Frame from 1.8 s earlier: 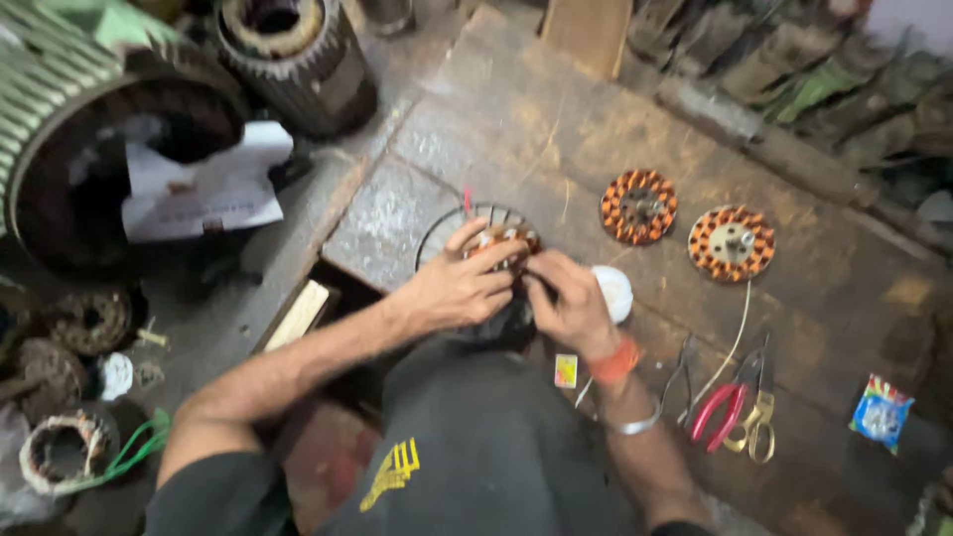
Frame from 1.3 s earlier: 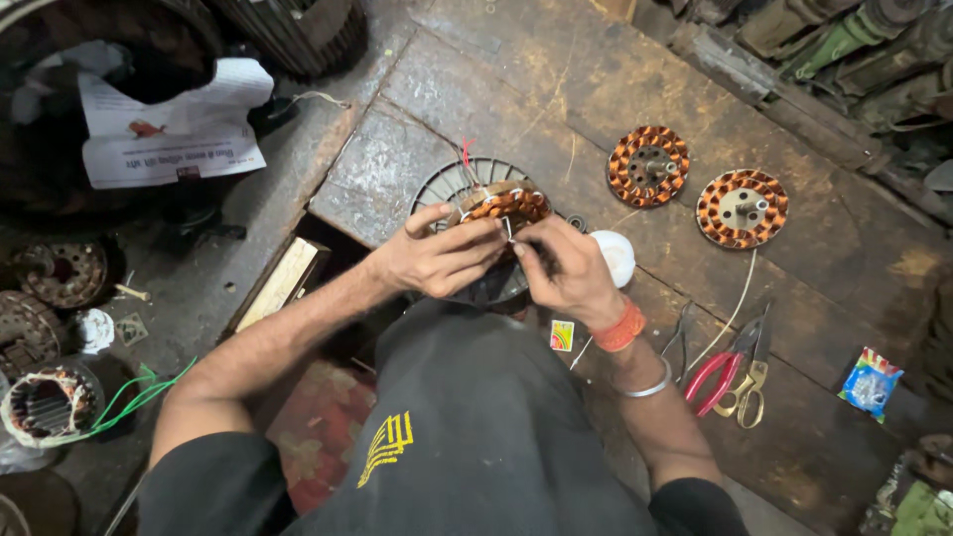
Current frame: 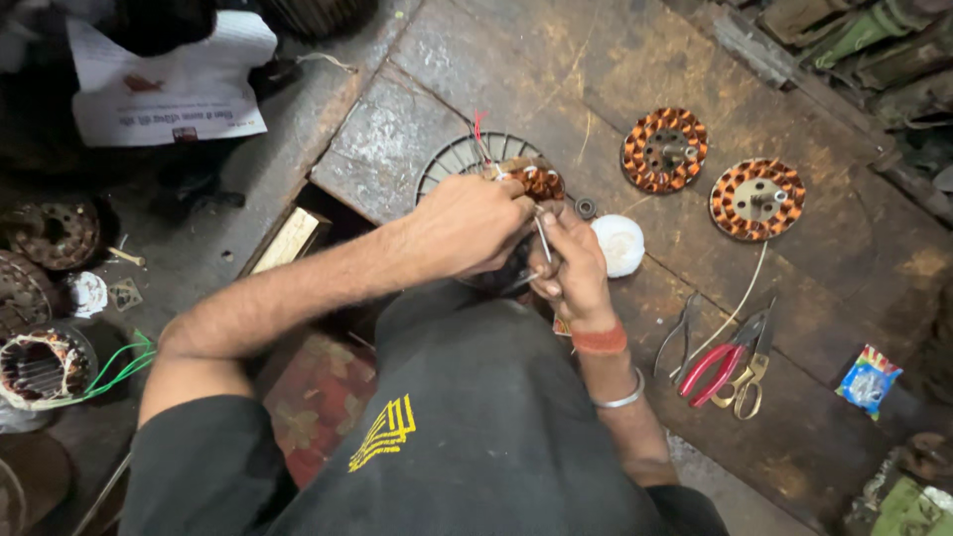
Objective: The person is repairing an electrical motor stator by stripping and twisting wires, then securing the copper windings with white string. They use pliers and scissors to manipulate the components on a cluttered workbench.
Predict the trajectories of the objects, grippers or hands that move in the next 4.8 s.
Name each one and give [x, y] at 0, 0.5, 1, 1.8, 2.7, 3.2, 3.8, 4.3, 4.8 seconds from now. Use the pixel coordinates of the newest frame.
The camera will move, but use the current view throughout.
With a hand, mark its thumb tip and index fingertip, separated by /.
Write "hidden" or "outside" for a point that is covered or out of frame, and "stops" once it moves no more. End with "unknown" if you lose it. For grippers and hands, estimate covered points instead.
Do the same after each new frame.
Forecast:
copper-wound stator with red lead wires: [521, 186] [513, 188] [523, 194] [517, 203] [520, 209] [525, 208] [529, 206] [542, 210] [542, 210]
dark metal pliers: [676, 337] [676, 337] [676, 337] [676, 337] [676, 337] [676, 337] [676, 337] [676, 337] [714, 348]
length of white binding string: [542, 238] [521, 218] [549, 224] [547, 211] [538, 224] [540, 222] [536, 216] [556, 267] [541, 261]
left hand: [521, 231]/[511, 218] [488, 241]/[530, 217] [506, 232]/[513, 214] [492, 254]/[515, 228] [498, 261]/[514, 243] [493, 269]/[520, 245] [493, 266]/[512, 247] [503, 277]/[534, 256] [523, 250]/[524, 244]
right hand: [547, 220]/[537, 216] [540, 230]/[541, 220] [579, 246]/[581, 226] [585, 216]/[601, 261] [529, 234]/[538, 223] [534, 224]/[548, 220] [537, 217]/[548, 214] [525, 326]/[542, 318] [684, 369]/[712, 361]

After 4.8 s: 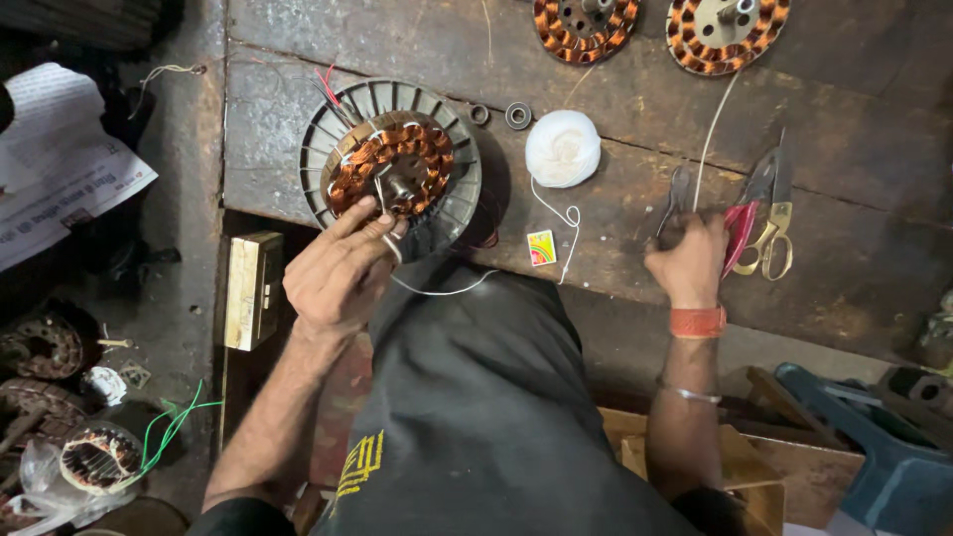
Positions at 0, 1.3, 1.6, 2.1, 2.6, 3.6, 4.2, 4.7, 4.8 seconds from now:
copper-wound stator with red lead wires: [390, 167] [390, 167] [390, 167] [390, 167] [390, 167] [425, 195] [454, 241] [393, 188] [411, 184]
grey ribbed plastic spool: [390, 171] [390, 171] [390, 171] [390, 171] [390, 171] [390, 171] [390, 171] [421, 191] [421, 183]
dark metal pliers: [673, 205] [420, 233] [417, 234] [416, 235] [433, 254] [651, 229] stops
length of white binding string: [396, 256] [364, 237] [361, 237] [361, 233] [344, 247] [397, 305] stops
left hand: [393, 232]/[384, 232] [368, 237]/[348, 251] [363, 236]/[348, 255] [361, 230]/[343, 260] [334, 231]/[313, 261] [318, 125]/[319, 164] [367, 165]/[391, 158] [396, 208]/[390, 173] [405, 211]/[402, 175]
right hand: [650, 240]/[675, 220] [457, 283]/[411, 274] [448, 279]/[419, 280] [444, 276]/[425, 281] [473, 297]/[449, 298] [389, 280]/[507, 162] [378, 296]/[507, 207] [483, 245]/[531, 184] [491, 239]/[530, 183]

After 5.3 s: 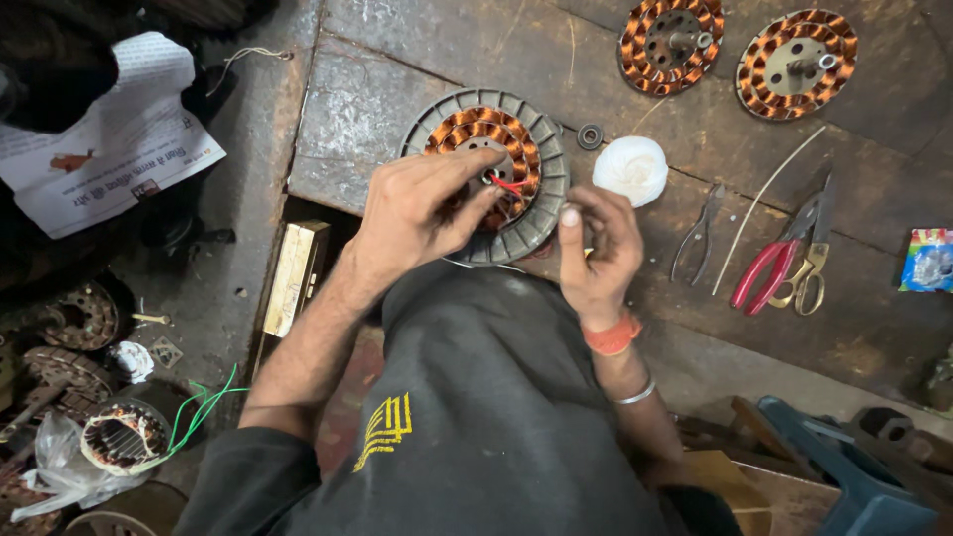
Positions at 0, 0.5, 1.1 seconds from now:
copper-wound stator with red lead wires: [482, 165] [491, 160] [509, 157]
left hand: [496, 192]/[496, 148] [468, 179]/[470, 161] [470, 180]/[464, 163]
right hand: [567, 212]/[577, 184] [555, 165]/[554, 153] [612, 158]/[609, 161]

